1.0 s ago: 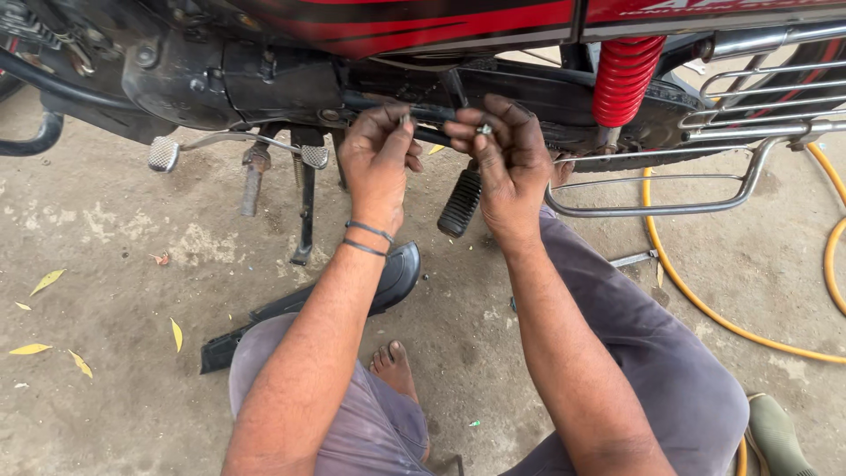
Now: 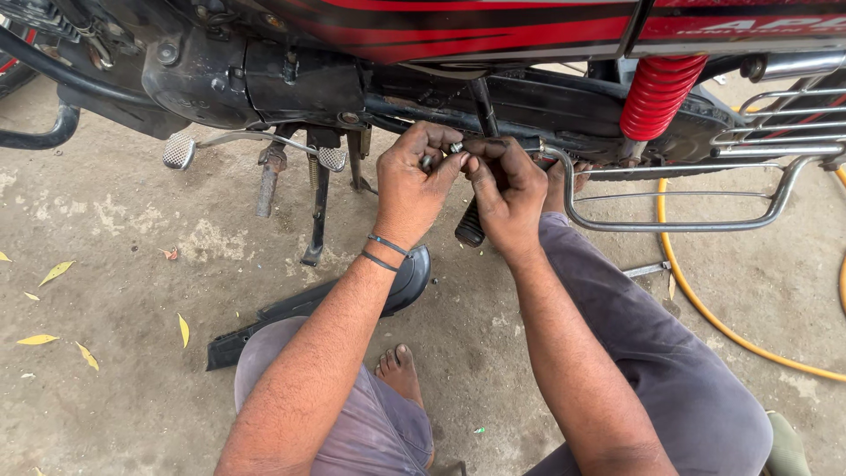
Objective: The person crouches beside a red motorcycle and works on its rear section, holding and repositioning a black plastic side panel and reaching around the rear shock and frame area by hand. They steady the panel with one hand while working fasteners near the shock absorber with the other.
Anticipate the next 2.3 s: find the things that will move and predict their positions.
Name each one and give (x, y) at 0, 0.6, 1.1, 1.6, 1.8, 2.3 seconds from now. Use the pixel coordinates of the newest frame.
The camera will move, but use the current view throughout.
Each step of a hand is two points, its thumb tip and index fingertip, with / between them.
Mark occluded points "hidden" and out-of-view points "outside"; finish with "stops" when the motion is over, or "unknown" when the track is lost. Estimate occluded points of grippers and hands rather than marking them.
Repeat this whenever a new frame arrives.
small silver bolt: (456, 147) (436, 127) (429, 105) (428, 104) (427, 104) hidden
left hand: (465, 155)/(458, 137) (435, 136)/(431, 129) (429, 114)/(420, 108) (429, 111)/(422, 113) (426, 111)/(417, 115) (411, 218)/(419, 218)
right hand: (469, 159)/(472, 150) (466, 155)/(473, 155) (458, 162)/(464, 165) (455, 163)/(463, 168) (459, 165)/(464, 167) (485, 167)/(488, 167)

